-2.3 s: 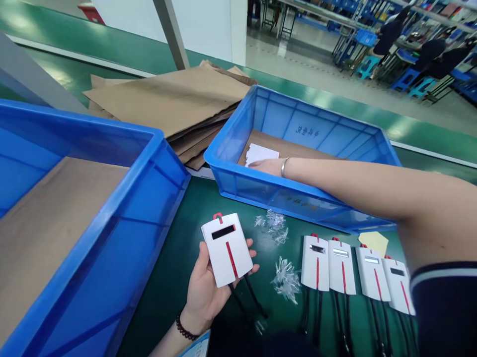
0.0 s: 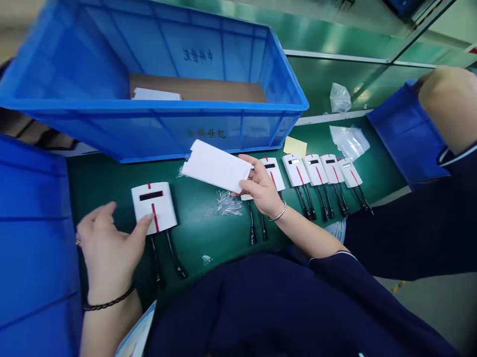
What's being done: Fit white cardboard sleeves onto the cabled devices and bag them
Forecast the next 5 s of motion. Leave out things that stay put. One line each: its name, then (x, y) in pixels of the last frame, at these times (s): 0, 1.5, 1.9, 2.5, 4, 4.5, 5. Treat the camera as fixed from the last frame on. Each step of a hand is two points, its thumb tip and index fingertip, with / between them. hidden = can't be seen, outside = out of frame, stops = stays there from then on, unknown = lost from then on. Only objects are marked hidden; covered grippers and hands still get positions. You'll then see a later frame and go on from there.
plain white sleeve back: (217, 166) (159, 200) (162, 205) (153, 231) (86, 236) (207, 206) (132, 191)
slotted white sleeve front: hidden (178, 179) (186, 188) (196, 182) (198, 193) stops
red cabled device: hidden hidden hidden hidden hidden (147, 307) (199, 179)
right hand: (237, 182)/(241, 157) (205, 201)/(207, 200) (203, 192)/(203, 198) (203, 206)/(203, 188) (172, 237)/(182, 237) (213, 223)/(207, 231) (200, 211)/(215, 235)

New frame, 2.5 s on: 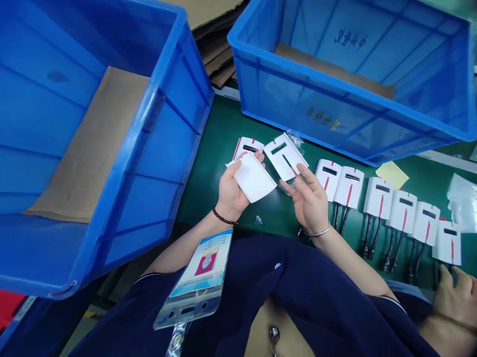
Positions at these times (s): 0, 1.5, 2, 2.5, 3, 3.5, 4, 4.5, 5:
plain white sleeve back: (253, 177) (304, 152) (398, 175) (298, 139) (299, 145) (287, 150) (269, 171) (237, 129) (236, 127)
slotted white sleeve front: (285, 157) (280, 167) stops
red cabled device: hidden hidden (251, 227) (329, 158) (331, 159) (330, 168) (279, 145) (262, 159) (259, 149)
right hand: (294, 180)/(295, 165) (277, 190)/(278, 194) (314, 199)/(301, 202) (303, 183)/(296, 209) (301, 185)/(305, 205) (307, 188)/(310, 225) (303, 184)/(304, 177) (279, 192)/(281, 189) (279, 184)/(278, 182)

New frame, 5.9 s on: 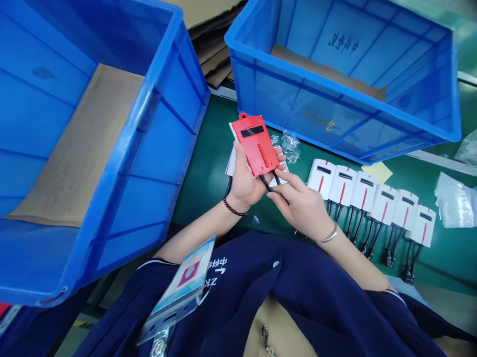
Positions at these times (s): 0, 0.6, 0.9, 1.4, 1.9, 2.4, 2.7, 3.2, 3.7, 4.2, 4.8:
plain white sleeve back: (235, 133) (274, 156) (275, 160) (273, 162) (260, 155) (213, 146) (211, 140) (238, 154) hidden hidden hidden
slotted white sleeve front: (282, 169) (282, 169) (282, 169) (282, 169) (282, 169) (282, 169) (271, 158) (268, 154) (261, 175) (267, 172) (272, 170)
red cabled device: (256, 145) (283, 165) (284, 166) (283, 168) (273, 164) (231, 154) (231, 154) (249, 159) (264, 160) (271, 167) (274, 170)
left hand: (249, 138)/(274, 145) (291, 186)/(292, 168) (292, 189)/(292, 168) (292, 188)/(291, 165) (280, 181)/(280, 167) (241, 166)/(248, 154) (222, 145)/(245, 148) (238, 146)/(274, 152) (251, 154)/(278, 155) (247, 152)/(281, 154) (277, 182)/(289, 160)
right hand: (275, 188)/(276, 186) (289, 155)/(290, 158) (289, 158)/(295, 163) (289, 158)/(292, 163) (308, 154)/(303, 153) (289, 183)/(292, 186) (274, 177)/(276, 177) (293, 178)/(297, 165) (268, 206)/(279, 166) (272, 203)/(278, 143) (276, 209)/(279, 143)

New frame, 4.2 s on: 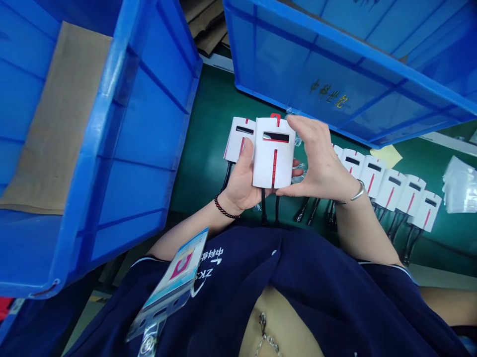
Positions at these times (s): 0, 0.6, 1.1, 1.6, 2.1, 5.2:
slotted white sleeve front: (274, 154) (278, 151) (277, 150) (310, 160) (305, 149) hidden
red cabled device: (274, 151) (277, 153) (274, 153) (303, 164) (292, 155) hidden
left hand: (248, 132)/(285, 136) (281, 167)/(294, 143) (279, 172)/(295, 150) (306, 186)/(309, 155) (293, 158)/(296, 155) (248, 160)/(218, 125)
right hand: (275, 191)/(284, 121) (280, 197)/(285, 121) (311, 139)/(299, 132) (318, 134)/(303, 137) (335, 120)/(325, 147) unknown

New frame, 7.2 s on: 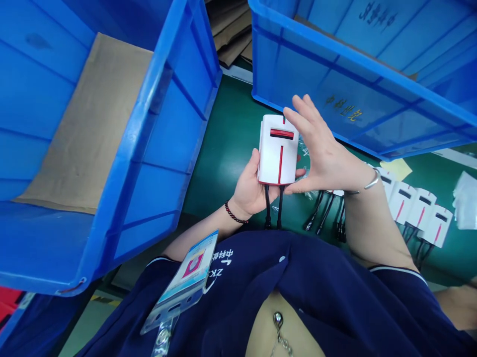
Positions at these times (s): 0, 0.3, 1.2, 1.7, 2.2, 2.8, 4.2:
white-sleeved cabled device: (278, 150) (282, 150) (311, 163) (304, 152) (321, 155) (463, 133) (324, 162)
pile of clear film scraps: hidden hidden hidden hidden hidden (313, 191) (291, 128)
left hand: (256, 144)/(291, 143) (258, 145)/(291, 143) (293, 180)/(294, 170) (281, 171)/(279, 162) (290, 170)/(287, 165) (309, 196)/(319, 185) (295, 147)/(302, 143)
right hand: (284, 193)/(279, 116) (282, 188)/(279, 113) (324, 128)/(307, 140) (296, 163)/(310, 181) (301, 173)/(314, 187) (452, 159)/(417, 170) (296, 179)/(293, 172)

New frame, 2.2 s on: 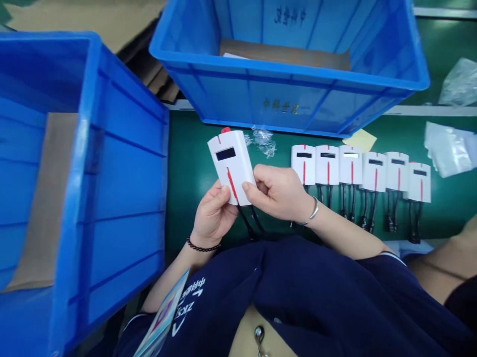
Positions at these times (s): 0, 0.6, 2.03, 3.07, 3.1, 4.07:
white-sleeved cabled device: (233, 167) (367, 99) (281, 159) (281, 180) stops
pile of clear film scraps: hidden (286, 188) (245, 136) stops
left hand: (235, 182)/(237, 176) (284, 193)/(290, 180) (255, 152)/(261, 146) (206, 302)/(210, 287) (215, 289)/(220, 279) unknown
right hand: (243, 182)/(265, 190) (374, 124)/(356, 141) (266, 181)/(263, 175) (222, 234)/(211, 195) (220, 235)/(208, 196) unknown

